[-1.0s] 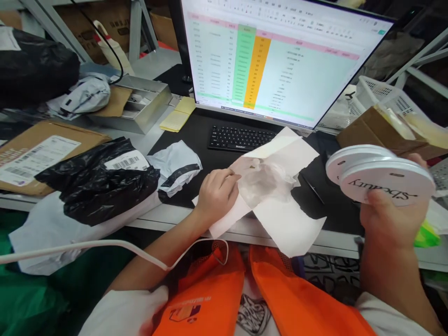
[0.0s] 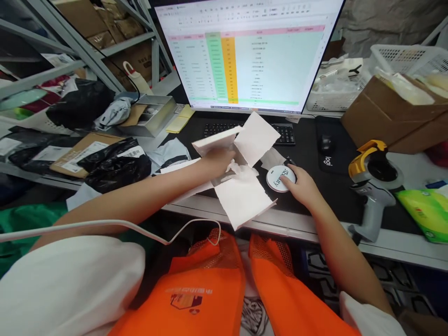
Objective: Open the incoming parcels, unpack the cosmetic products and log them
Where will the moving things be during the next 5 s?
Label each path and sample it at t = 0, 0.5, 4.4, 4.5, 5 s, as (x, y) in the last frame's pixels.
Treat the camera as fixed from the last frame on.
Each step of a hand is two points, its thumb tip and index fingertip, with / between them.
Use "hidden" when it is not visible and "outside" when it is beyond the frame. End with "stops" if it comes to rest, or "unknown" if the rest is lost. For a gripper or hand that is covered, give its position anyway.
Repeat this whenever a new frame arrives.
small white-capped bottle: hidden hidden (310, 162) (309, 161) (273, 153)
right hand: (282, 176)/(285, 165) (286, 164)/(279, 154) (310, 161)/(317, 159) (307, 154)/(319, 156) (271, 150)/(274, 144)

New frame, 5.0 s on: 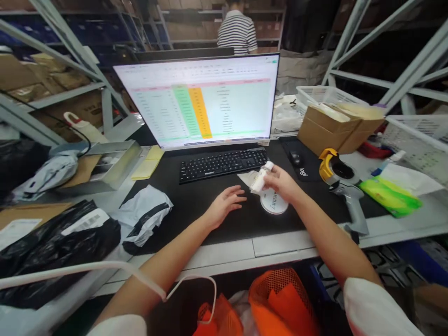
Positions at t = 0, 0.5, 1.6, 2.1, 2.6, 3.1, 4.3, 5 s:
small white-capped bottle: (262, 177) (206, 186) (221, 203) (230, 204) stops
gray barcode scanner: (354, 205) hidden (313, 214) (335, 190) (337, 193) stops
left hand: (239, 195)/(241, 188) (206, 177)/(214, 182) (226, 207)/(225, 196) (233, 211)/(231, 209) (234, 213)/(234, 207) (235, 213)/(235, 207) (236, 214)/(236, 206) (235, 215)/(233, 209)
right hand: (261, 175)/(260, 168) (316, 166)/(320, 160) (302, 224)/(308, 222) (321, 183)/(328, 184) (261, 165)/(257, 163) (249, 166)/(248, 163) (250, 160)/(247, 158) (251, 173)/(248, 166)

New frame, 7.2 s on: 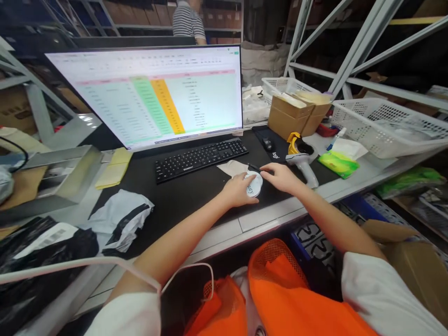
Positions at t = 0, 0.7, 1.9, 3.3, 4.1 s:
round white Sbeauty compact: (253, 184) (209, 190) (198, 185) (212, 191) (208, 188)
left hand: (255, 200)/(253, 173) (198, 180)/(214, 181) (184, 180)/(203, 174) (200, 184)/(214, 180) (195, 179)/(209, 180)
right hand: (263, 171)/(260, 168) (201, 202)/(196, 193) (216, 172)/(222, 142) (207, 198)/(203, 201) (213, 185)/(211, 184)

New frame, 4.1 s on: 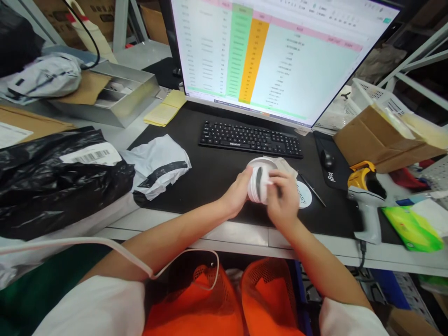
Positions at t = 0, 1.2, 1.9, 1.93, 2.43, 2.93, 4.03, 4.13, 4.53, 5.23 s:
round white Sbeauty compact: (260, 180) (253, 187) (267, 191) (269, 192) (256, 178) (247, 187) hidden hidden (248, 197) hidden
round white Sbeauty compact: (302, 194) (302, 194) (302, 194) (302, 194) (294, 195) (301, 186) (246, 173) (246, 172) (249, 172) (256, 187)
left hand: (249, 162)/(261, 170) (247, 167)/(263, 171) (280, 212)/(282, 184) (279, 213)/(285, 189) (257, 178)/(263, 166) (248, 172)/(251, 166) unknown
right hand: (274, 183)/(270, 179) (246, 202)/(259, 168) (277, 172)/(254, 172) (273, 171)/(254, 175) (296, 167)/(278, 166) (308, 183)/(298, 169) (239, 176)/(242, 155) (238, 178)/(240, 157) (284, 169)/(294, 146) (249, 209)/(255, 163)

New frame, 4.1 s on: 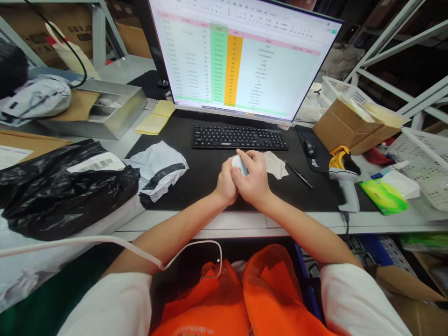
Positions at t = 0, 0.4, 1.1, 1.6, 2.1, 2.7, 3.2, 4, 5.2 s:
round white Sbeauty compact: hidden (243, 186) hidden hidden hidden hidden (245, 176) (245, 174) (254, 178)
round white Sbeauty compact: (239, 165) (242, 166) (249, 176) (249, 176) (244, 176) (260, 180) (267, 169) (274, 167) (274, 167)
left hand: (231, 155)/(241, 162) (238, 154)/(251, 158) (239, 155)/(253, 164) (241, 156)/(258, 166) (237, 158)/(251, 165) (269, 193)/(273, 176) (245, 195)/(251, 169) (236, 159)/(251, 162) (243, 160)/(256, 165)
right hand: (232, 169)/(232, 151) (271, 158)/(277, 137) (246, 194)/(246, 154) (271, 159)/(253, 153) (240, 187)/(241, 160) (254, 159)/(242, 170) (258, 171)/(263, 157) (245, 181)/(245, 159) (249, 197)/(251, 157)

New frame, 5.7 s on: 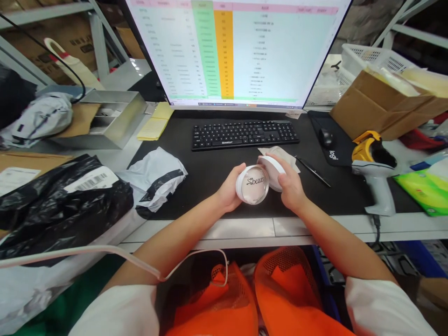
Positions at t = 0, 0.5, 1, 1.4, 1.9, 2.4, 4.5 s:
round white Sbeauty compact: (255, 183) (257, 177) (248, 180) (246, 180) (252, 184) (242, 174) (228, 173)
white powder puff: (253, 184) (262, 184) (276, 179) (280, 182) (275, 182) (240, 176) hidden
left hand: (245, 161)/(262, 171) (244, 164)/(255, 162) (234, 164)/(255, 160) (232, 162)/(253, 160) (242, 167)/(261, 168) (229, 162)/(245, 157) (223, 158)/(229, 164)
right hand: (276, 174)/(262, 156) (271, 176)/(269, 178) (292, 176)/(289, 175) (301, 177)/(299, 176) (278, 191)/(274, 190) (244, 205)/(242, 172) (219, 191)/(212, 159)

